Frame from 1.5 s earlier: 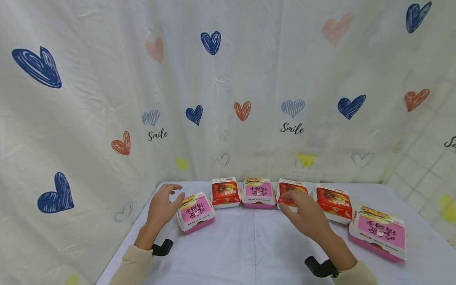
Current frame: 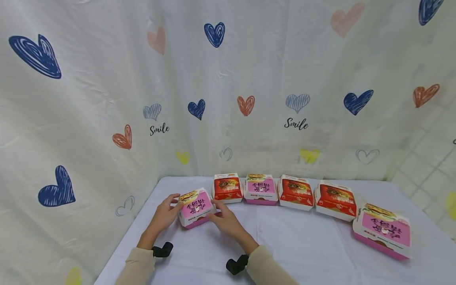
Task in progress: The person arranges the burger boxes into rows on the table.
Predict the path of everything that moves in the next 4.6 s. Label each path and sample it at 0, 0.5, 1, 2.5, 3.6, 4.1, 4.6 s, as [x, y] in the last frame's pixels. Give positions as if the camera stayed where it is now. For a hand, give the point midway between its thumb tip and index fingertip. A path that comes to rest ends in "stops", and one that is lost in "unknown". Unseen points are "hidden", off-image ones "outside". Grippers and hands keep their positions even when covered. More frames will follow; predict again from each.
pink burger box: [196, 207] [195, 212] [198, 217] [220, 220] [221, 220] stops
left hand: [187, 199] [188, 204] [191, 208] [213, 207] [217, 213] stops
right hand: [214, 208] [213, 209] [215, 211] [239, 211] [241, 208] stops

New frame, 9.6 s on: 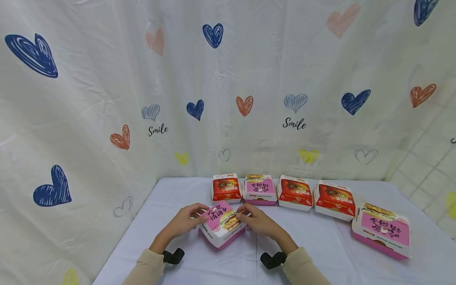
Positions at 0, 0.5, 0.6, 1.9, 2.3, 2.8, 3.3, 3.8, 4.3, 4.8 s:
left hand: [216, 214] [215, 213] [215, 212] [215, 211] [214, 210] [214, 210] [215, 209] [215, 209] [212, 204] [211, 190]
right hand: [242, 216] [241, 216] [240, 216] [241, 215] [241, 214] [240, 215] [239, 216] [239, 216] [244, 211] [245, 193]

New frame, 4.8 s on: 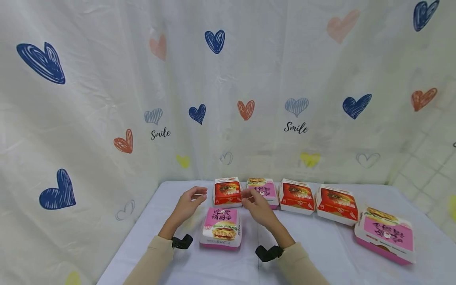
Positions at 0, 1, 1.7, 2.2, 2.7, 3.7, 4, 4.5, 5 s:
right hand: [247, 197] [241, 191] [239, 193] [236, 195] [236, 197] [235, 190] stops

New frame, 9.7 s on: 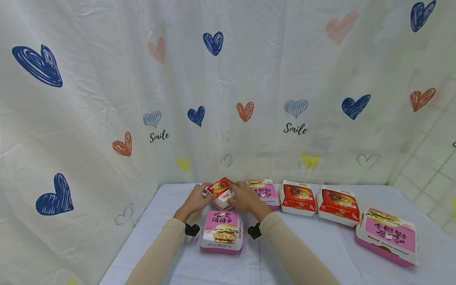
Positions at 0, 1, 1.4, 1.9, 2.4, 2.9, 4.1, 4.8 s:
left hand: [220, 191] [222, 193] [222, 193] [222, 193] [222, 193] [222, 193] [221, 191] [225, 181]
right hand: [234, 194] [236, 195] [238, 195] [238, 196] [238, 197] [239, 196] [239, 197] [260, 190]

